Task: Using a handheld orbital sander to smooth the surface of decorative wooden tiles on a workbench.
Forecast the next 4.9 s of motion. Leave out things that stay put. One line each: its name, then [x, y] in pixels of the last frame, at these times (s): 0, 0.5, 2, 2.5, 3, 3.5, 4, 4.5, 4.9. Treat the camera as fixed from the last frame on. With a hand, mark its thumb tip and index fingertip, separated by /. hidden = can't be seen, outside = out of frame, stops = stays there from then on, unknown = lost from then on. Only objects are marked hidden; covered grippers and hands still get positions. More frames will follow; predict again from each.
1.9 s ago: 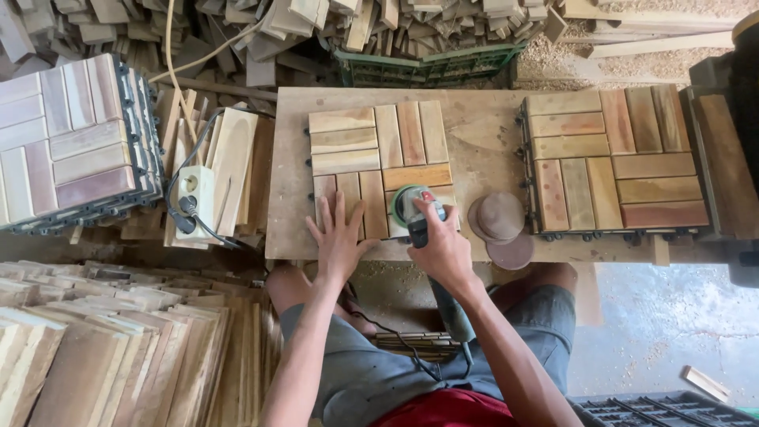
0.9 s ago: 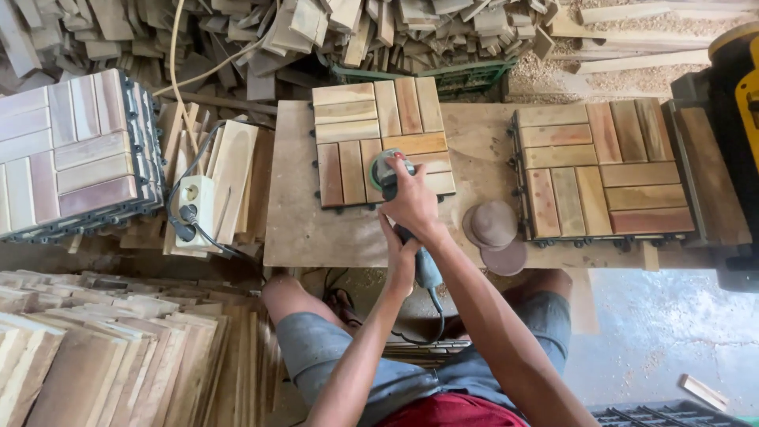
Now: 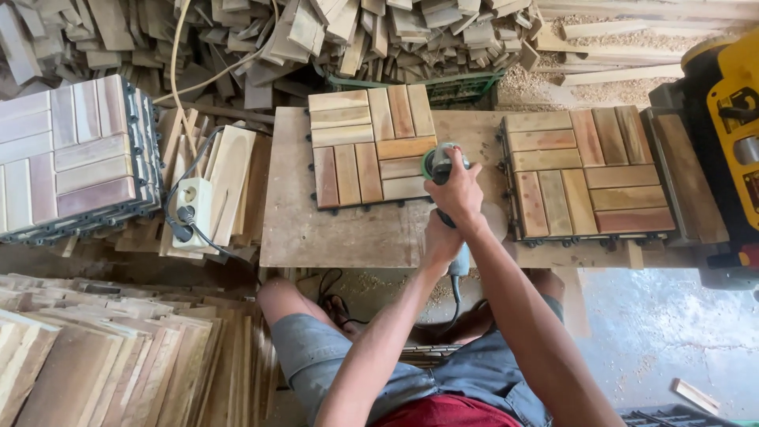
handheld power sander with green pad: [452, 205] [390, 211] [443, 184] [412, 187] [413, 190] [441, 178] [403, 182] [442, 177] [399, 179]
left hand: [470, 217]/[428, 192] [444, 240]/[409, 216] [477, 201]/[442, 185] [452, 197]/[418, 184] [465, 207]/[428, 190] [473, 195]/[440, 184] [453, 194]/[419, 184] [469, 192]/[439, 180] [445, 182]/[412, 177]
right hand: [428, 187]/[446, 152] [362, 196]/[368, 161] [392, 161]/[431, 102] [356, 177]/[382, 113] [368, 181]/[379, 127] [420, 166]/[421, 125] [374, 159]/[374, 133] [419, 153]/[425, 123] [374, 167]/[368, 132]

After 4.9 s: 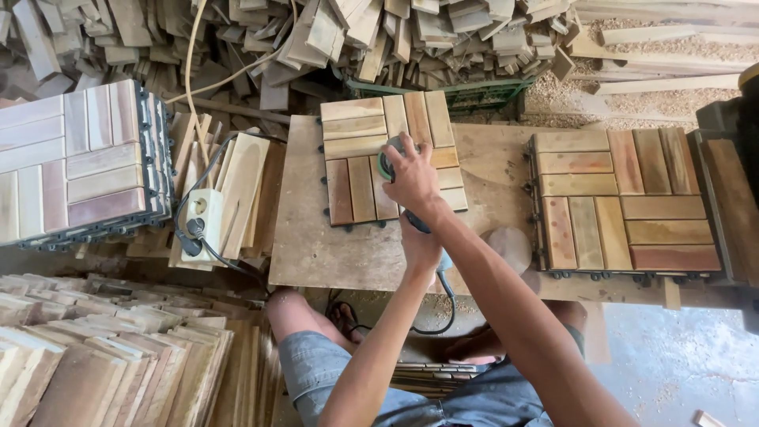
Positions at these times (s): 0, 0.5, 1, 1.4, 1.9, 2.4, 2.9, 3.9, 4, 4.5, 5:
handheld power sander with green pad: [415, 204] [422, 200] [444, 198] [460, 194] [447, 195] [417, 201] [452, 200] [416, 211] [422, 208] [464, 206] [420, 210]
left hand: [465, 215]/[429, 203] [461, 210]/[425, 203] [479, 218]/[445, 207] [493, 222]/[458, 203] [478, 222]/[447, 206] [451, 224]/[417, 208] [471, 248]/[437, 202] [451, 250]/[409, 213] [454, 251]/[415, 211] [489, 250]/[455, 203] [462, 243]/[417, 218]
right hand: [388, 188]/[384, 152] [402, 182]/[395, 147] [425, 181]/[424, 144] [442, 175]/[447, 138] [430, 175]/[433, 139] [400, 182]/[394, 146] [435, 178]/[438, 143] [398, 187]/[389, 153] [403, 186]/[398, 150] [448, 180]/[453, 143] [402, 188]/[392, 153]

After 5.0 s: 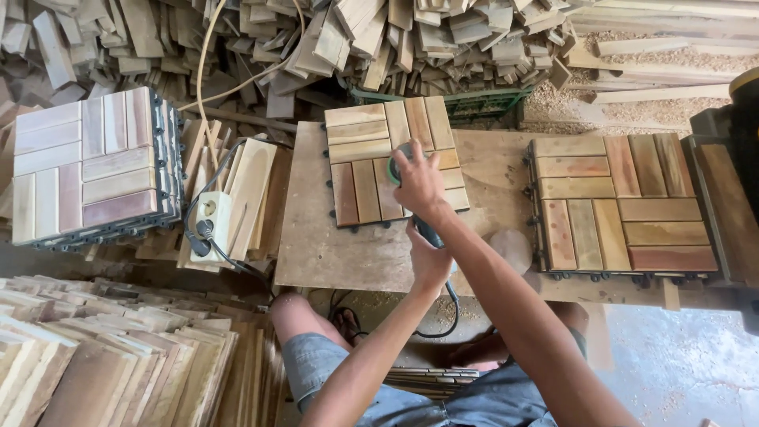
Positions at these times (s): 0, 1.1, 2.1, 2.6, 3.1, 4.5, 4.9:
handheld power sander with green pad: [422, 210] [453, 213] [457, 213] [427, 219] [471, 217] [439, 233] [463, 232]
left hand: [462, 240]/[419, 216] [482, 255]/[448, 223] [490, 255]/[455, 229] [465, 250]/[435, 234] [492, 269]/[468, 237] [477, 270]/[445, 253] [494, 277]/[464, 252]
right hand: [404, 190]/[395, 156] [435, 192]/[436, 156] [436, 207]/[464, 155] [412, 216]/[425, 157] [456, 208]/[484, 158] [425, 230]/[436, 174] [448, 227]/[469, 171]

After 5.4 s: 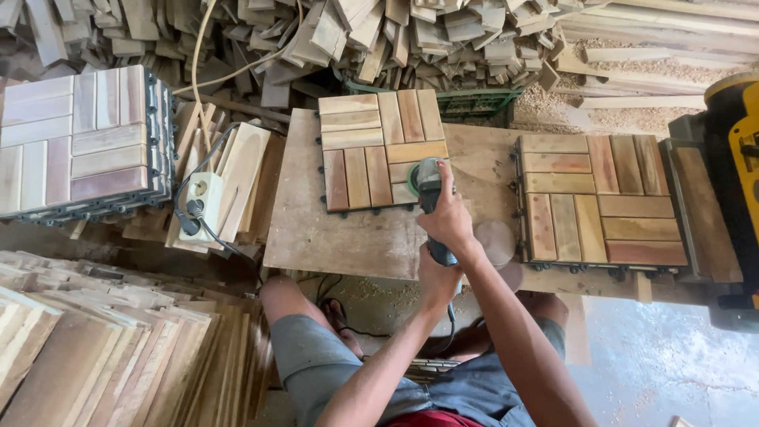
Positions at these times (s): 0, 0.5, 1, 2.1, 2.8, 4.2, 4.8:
handheld power sander with green pad: [439, 222] [443, 221] [446, 221] [449, 224] [445, 225] [455, 223] [417, 220]
left hand: [471, 261]/[441, 240] [475, 263]/[447, 242] [476, 266]/[448, 241] [477, 273]/[453, 248] [474, 271]/[449, 247] [476, 274]/[455, 246] [447, 252]/[422, 241]
right hand: [422, 218]/[442, 163] [427, 217]/[446, 163] [432, 216]/[453, 164] [435, 222]/[457, 168] [431, 222]/[452, 168] [441, 218]/[465, 167] [403, 219]/[412, 161]

